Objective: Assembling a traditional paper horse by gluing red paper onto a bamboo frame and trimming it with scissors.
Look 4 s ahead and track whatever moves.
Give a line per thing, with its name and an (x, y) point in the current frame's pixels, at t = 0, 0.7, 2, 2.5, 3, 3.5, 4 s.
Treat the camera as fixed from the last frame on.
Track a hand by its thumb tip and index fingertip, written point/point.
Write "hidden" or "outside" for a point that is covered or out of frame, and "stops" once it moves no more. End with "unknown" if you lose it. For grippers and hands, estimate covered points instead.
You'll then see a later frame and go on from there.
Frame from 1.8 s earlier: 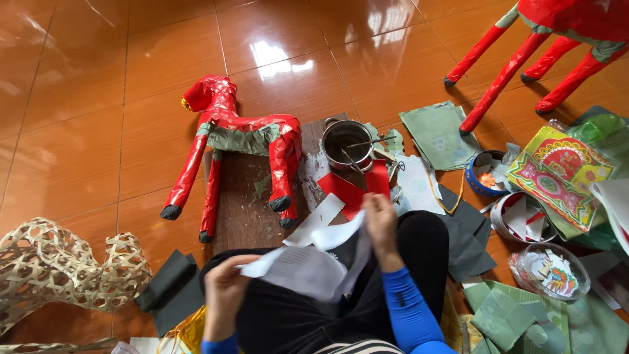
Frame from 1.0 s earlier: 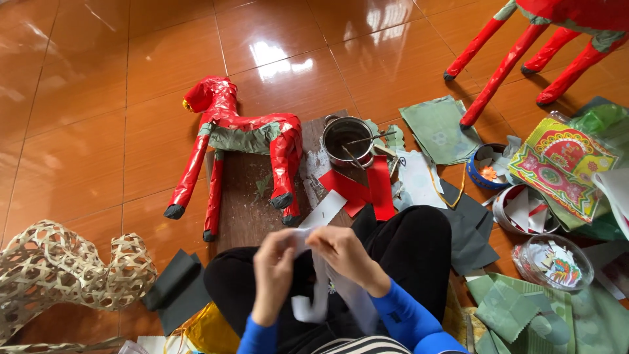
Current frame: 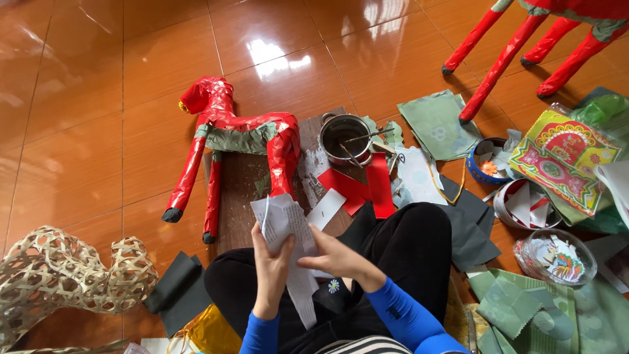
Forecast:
white printed paper: (288, 244) (310, 244) (308, 256) (301, 259) (310, 267) (306, 266) (303, 259)
left hand: (292, 240)/(268, 218) (303, 255)/(296, 228) (296, 259)/(273, 223) (293, 258)/(278, 225) (297, 272)/(292, 238) (298, 263)/(297, 246) (300, 265)/(298, 248)
right hand: (302, 263)/(292, 228) (309, 244)/(302, 228) (306, 244)/(305, 228) (312, 247)/(301, 230) (323, 241)/(311, 248) (310, 255)/(305, 251) (321, 253)/(303, 249)

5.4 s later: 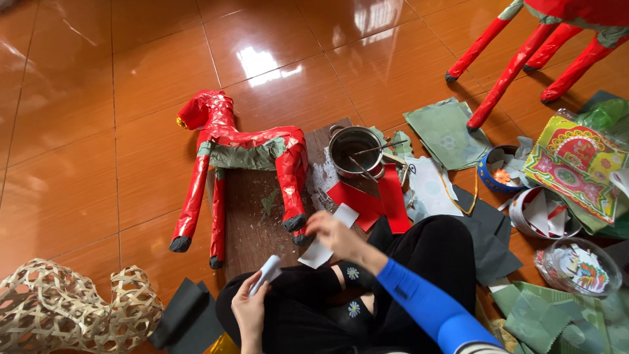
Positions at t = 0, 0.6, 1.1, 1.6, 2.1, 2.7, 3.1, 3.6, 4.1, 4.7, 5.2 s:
red paper horse with gold muzzle: (248, 149) (248, 149) (230, 167) (244, 197) (237, 206) (241, 200) (244, 210) (244, 213) (237, 219) (238, 222) (263, 228)
white printed paper: (265, 273) (268, 275) (242, 276) (262, 259) (303, 229) hidden hidden hidden hidden hidden hidden
left hand: (269, 285)/(263, 272) (272, 287)/(266, 274) (247, 282)/(237, 276) (263, 270)/(256, 259) (300, 237)/(302, 229) (301, 230)/(303, 227) (311, 238)/(307, 235) (304, 228)/(302, 229) (296, 242)/(290, 231) (203, 252)/(197, 239) (163, 285)/(158, 278)
right hand: (318, 236)/(307, 235) (292, 212)/(271, 207) (307, 210)/(305, 184) (345, 220)/(344, 198) (345, 228)/(343, 204) (341, 229)/(340, 203) (337, 237)/(336, 209) (338, 240)/(335, 214) (334, 241)/(338, 202) (341, 218)/(340, 208) (383, 193)/(369, 175)

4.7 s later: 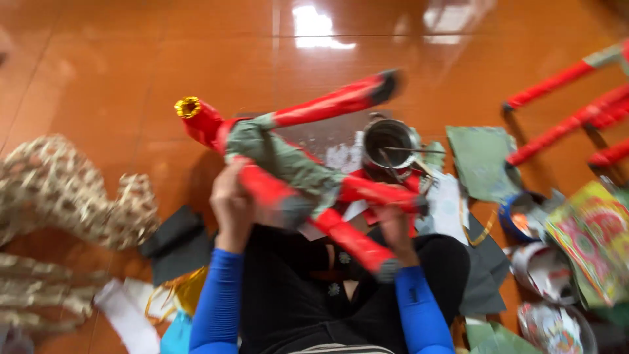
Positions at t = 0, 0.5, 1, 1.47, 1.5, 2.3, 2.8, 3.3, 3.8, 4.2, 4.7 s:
red paper horse with gold muzzle: (285, 165) (306, 182) (307, 185) (303, 185) (303, 184) (301, 197) (296, 200) stops
left hand: (250, 178)/(249, 163) (198, 190)/(196, 182) (192, 159)/(194, 144) (190, 153)/(190, 155) (190, 153)/(190, 155) (200, 145)/(205, 143) (204, 156)/(211, 150) (211, 164)/(223, 153) (211, 164)/(219, 154) (212, 163)/(218, 152) (219, 159)/(221, 156)
right hand: (375, 205)/(376, 195) (426, 199)/(418, 177) (422, 207)/(415, 187) (423, 208)/(416, 185) (424, 208)/(416, 185) (430, 223)/(425, 200) (427, 224)/(418, 200) (428, 227)/(418, 202) (428, 226)/(420, 200) (429, 226)/(420, 200) (426, 227)/(413, 205)

